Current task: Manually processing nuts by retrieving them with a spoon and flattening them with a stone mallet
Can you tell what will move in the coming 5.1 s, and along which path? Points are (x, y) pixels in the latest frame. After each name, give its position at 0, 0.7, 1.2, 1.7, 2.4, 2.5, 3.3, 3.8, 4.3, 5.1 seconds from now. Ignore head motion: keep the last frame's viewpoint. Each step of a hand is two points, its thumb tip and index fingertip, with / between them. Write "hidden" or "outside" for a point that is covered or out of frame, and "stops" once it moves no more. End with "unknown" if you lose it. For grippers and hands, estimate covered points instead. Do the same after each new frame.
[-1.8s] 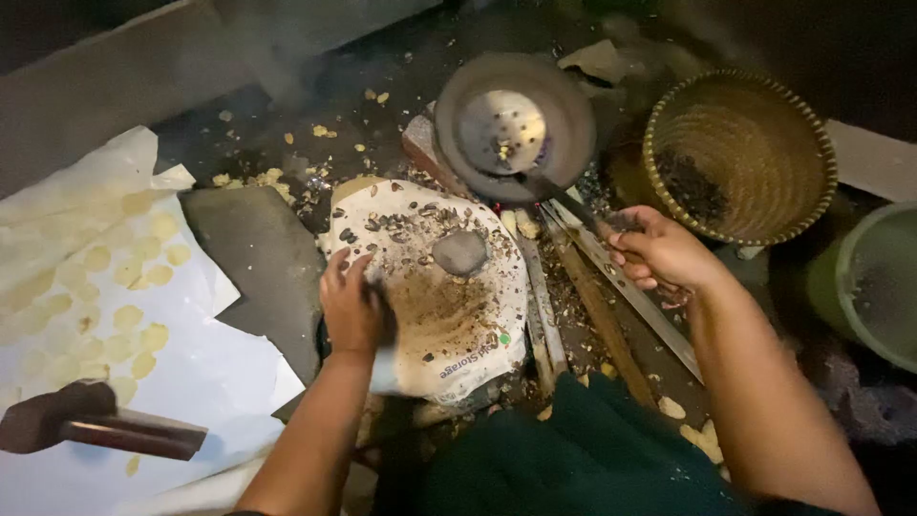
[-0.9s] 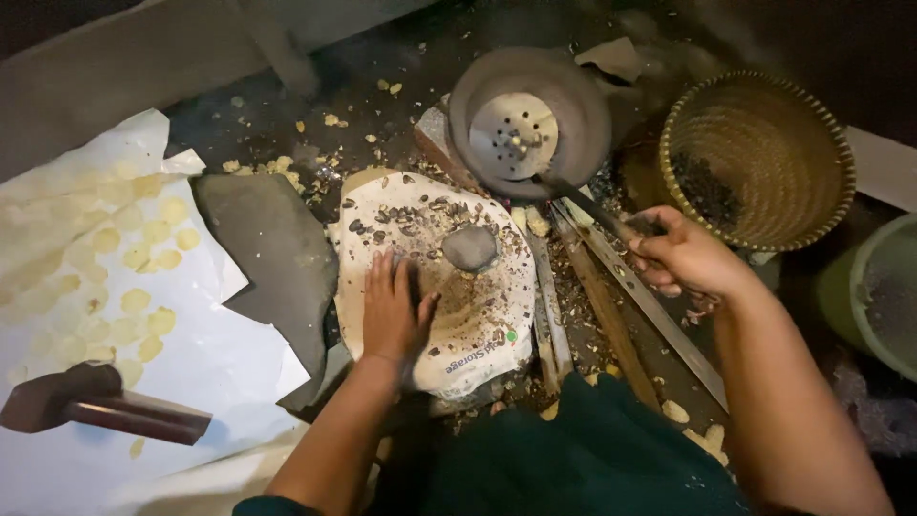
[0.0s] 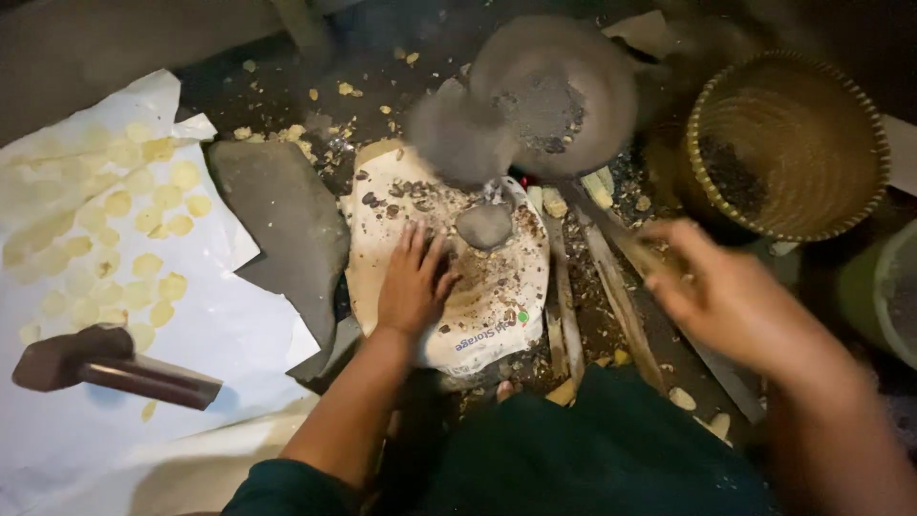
perforated metal ladle: (473, 143) (547, 125) (558, 100) stops
round grey stone: (484, 225) (484, 225) (484, 225) (472, 231) (466, 258) (465, 256) (451, 247) (446, 246) (419, 255) (417, 257)
left hand: (458, 272)/(442, 228) (445, 277)/(445, 265) (442, 277)/(432, 265) (448, 281)/(445, 264) (429, 282)/(423, 274) (429, 282)/(422, 274) (417, 285)/(418, 268) (409, 276)/(408, 269) (409, 273)/(398, 249) (401, 272)/(400, 264)
right hand: (660, 283)/(644, 232) (637, 214)/(634, 202) (607, 233)/(615, 213) (476, 260)/(465, 222) (451, 266)/(461, 240) (451, 260)/(459, 238) (445, 257)/(444, 232) (444, 256)/(441, 232) (422, 273)/(419, 244) (421, 276)/(417, 247)

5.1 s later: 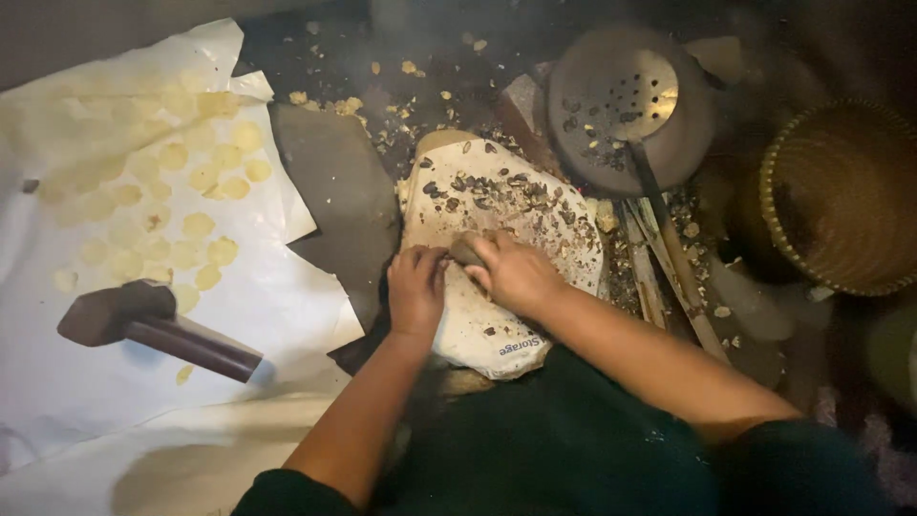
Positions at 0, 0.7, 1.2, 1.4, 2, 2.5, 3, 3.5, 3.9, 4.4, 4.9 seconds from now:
round grey stone: (468, 251) (477, 237) (492, 224) (496, 215) (514, 224) stops
handful of yellow nut kernels: hidden (488, 283) (488, 283) (488, 283) (488, 283) (488, 283) (488, 283) hidden hidden hidden (447, 299)
left hand: (448, 262)/(447, 253) (467, 269)/(448, 235) (462, 274)/(447, 239) (453, 269)/(444, 235) (209, 134)/(197, 117) (408, 240)/(417, 233) (487, 280)/(486, 268) (488, 275)/(494, 270) (480, 295)/(485, 283) (454, 269)/(461, 280) (441, 267)/(459, 267)
right hand: (472, 271)/(469, 240) (478, 250)/(484, 227) (492, 235)/(507, 212) (490, 243)/(492, 229) (458, 250)/(445, 241) (499, 236)/(509, 225) (509, 276)/(506, 276) (540, 244)/(535, 250) (541, 242)/(542, 246) (500, 287)/(485, 265) (501, 299)/(485, 287)

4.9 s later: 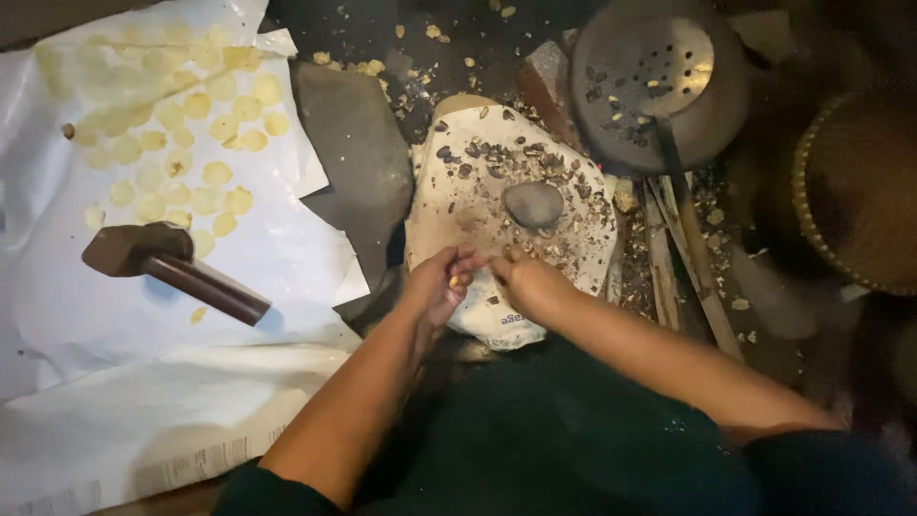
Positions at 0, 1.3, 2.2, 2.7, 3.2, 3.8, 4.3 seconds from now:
mallet with dark handle: (169, 268) (234, 229) (243, 131) (276, 161) (299, 113) (321, 161) (306, 181)
left hand: (452, 250)/(470, 251) (200, 215)/(193, 198) (229, 205)/(227, 191) (239, 214)/(226, 204) (301, 167)/(303, 156) (227, 217)/(228, 206) (258, 200)/(243, 163)
right hand: (510, 285)/(495, 272) (254, 251)/(283, 233) (268, 161)/(308, 144) (296, 187)/(330, 166) (324, 149)/(356, 160) (335, 183)/(379, 162) (326, 216)/(353, 211)

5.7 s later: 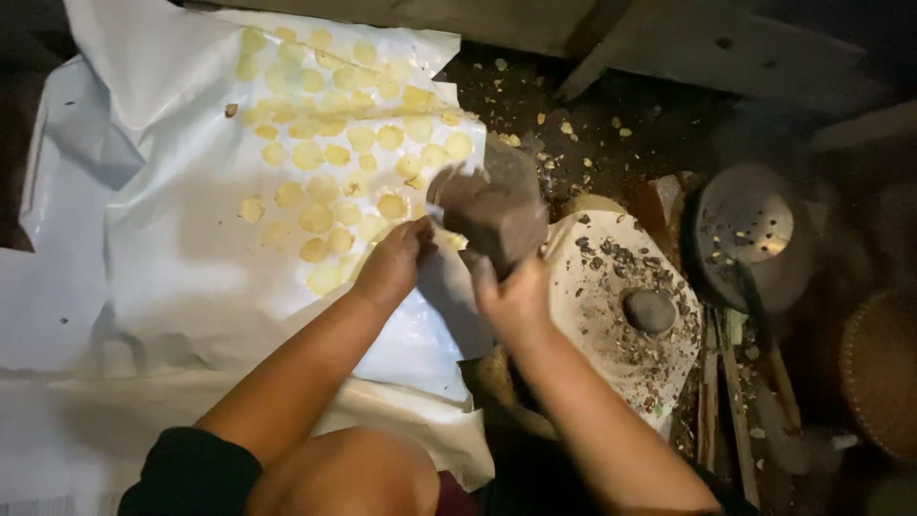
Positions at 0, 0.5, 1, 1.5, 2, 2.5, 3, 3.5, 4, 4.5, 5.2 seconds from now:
perforated metal ladle: (751, 235) (751, 235) (751, 235) (751, 235) (751, 235) (770, 254) (753, 268) (730, 249) (727, 257) (740, 263) (746, 249)
mallet with dark handle: (493, 229) (479, 229) (453, 264) (471, 263) (537, 293) stops
white plastic sheet with yellow chips: (279, 208) (302, 218) (290, 189) (331, 204) (526, 271) (645, 259) stops
left hand: (421, 247)/(433, 230) (360, 255)/(343, 212) (370, 212)/(347, 166) (394, 383)/(423, 344) (485, 386)/(537, 374) (610, 326)/(620, 308) (610, 392)/(601, 376) (619, 391)/(606, 378) stops
right hand: (478, 265)/(484, 257) (467, 252)/(492, 244) (446, 288)/(469, 276) (455, 282)/(484, 268) (737, 377)/(744, 374) (794, 407)/(815, 377) (773, 399)/(787, 372) (760, 385)/(766, 362) (799, 391)/(784, 369) (797, 392)/(795, 379) (821, 396)/(806, 376)

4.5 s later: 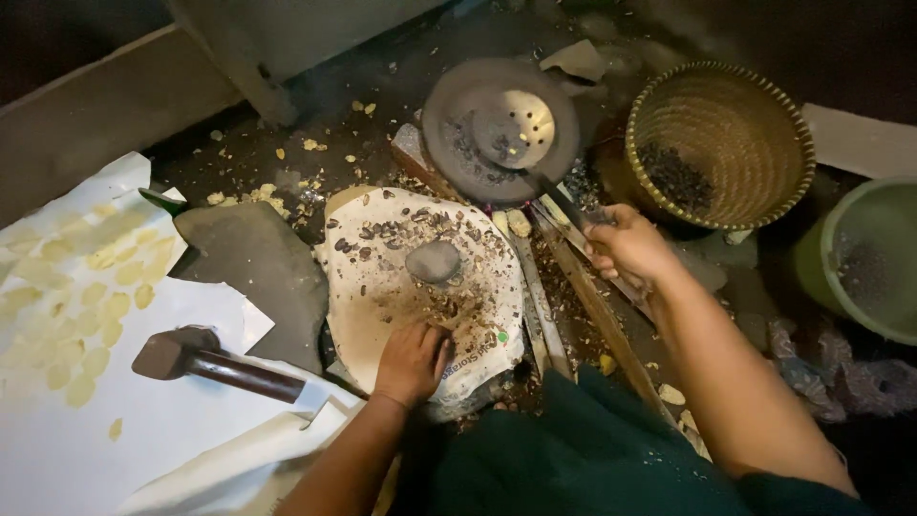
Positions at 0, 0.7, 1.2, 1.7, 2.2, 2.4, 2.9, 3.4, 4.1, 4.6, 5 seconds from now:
perforated metal ladle: (517, 138) (507, 124) (482, 136) (499, 135) (488, 149) (484, 147) (484, 141) (498, 139) (502, 138) (401, 247) (455, 134)
left hand: (450, 343)/(441, 337) (451, 344)/(440, 340) (451, 346)/(438, 343) (450, 346)/(440, 341) (449, 347)/(439, 341) (449, 347)/(438, 343) (448, 347)/(439, 343) (449, 345)/(440, 341) (413, 313)/(379, 278) (431, 320)/(354, 280) (411, 315)/(400, 297)
right hand: (591, 230)/(595, 214) (601, 223)/(595, 208) (586, 224)/(584, 206) (601, 227)/(599, 209) (604, 224)/(604, 208) (599, 226)/(598, 207) (602, 225)/(599, 209) (604, 230)/(601, 210) (608, 236)/(607, 214) (599, 325)/(570, 287) (617, 261)/(611, 213)

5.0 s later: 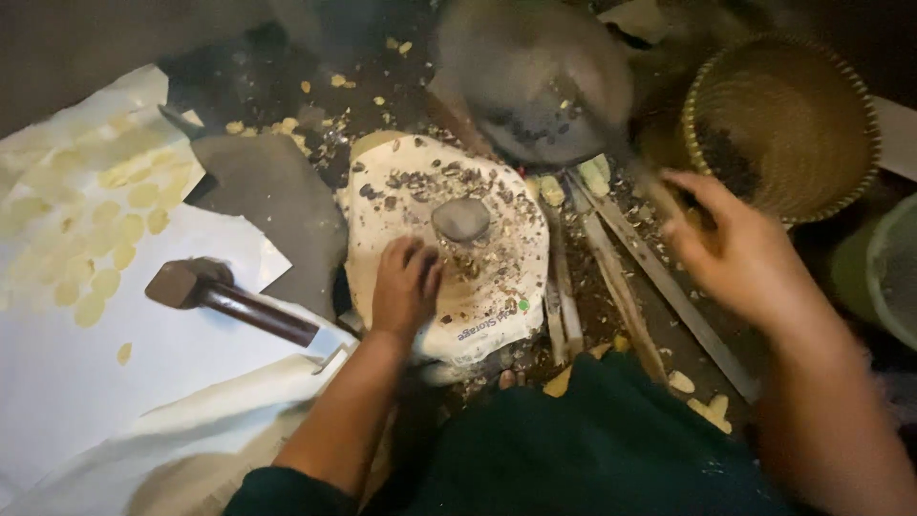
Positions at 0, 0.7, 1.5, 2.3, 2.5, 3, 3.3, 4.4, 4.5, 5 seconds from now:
perforated metal ladle: (513, 75) (542, 102) (551, 79) stops
round grey stone: (460, 219) (460, 219) (460, 219) (441, 270) (457, 254) (453, 249) (432, 243) (452, 241) (445, 246) (421, 260)
left hand: (441, 266)/(432, 246) (436, 267)/(434, 259) (425, 281)/(411, 266) (411, 282)/(404, 267) (412, 275)/(406, 265) (433, 270)/(420, 253) (415, 280)/(412, 263) (415, 277)/(408, 260) (415, 274)/(410, 267) (421, 284)/(402, 258)
right hand: (675, 233)/(675, 181) (646, 193)/(634, 180) (530, 216)/(522, 191) (445, 290)/(433, 257) (455, 274)/(454, 240) (457, 270)/(453, 240) (429, 259)/(424, 223) (449, 253)/(446, 222) (447, 265)/(440, 233) (420, 274)/(400, 247)

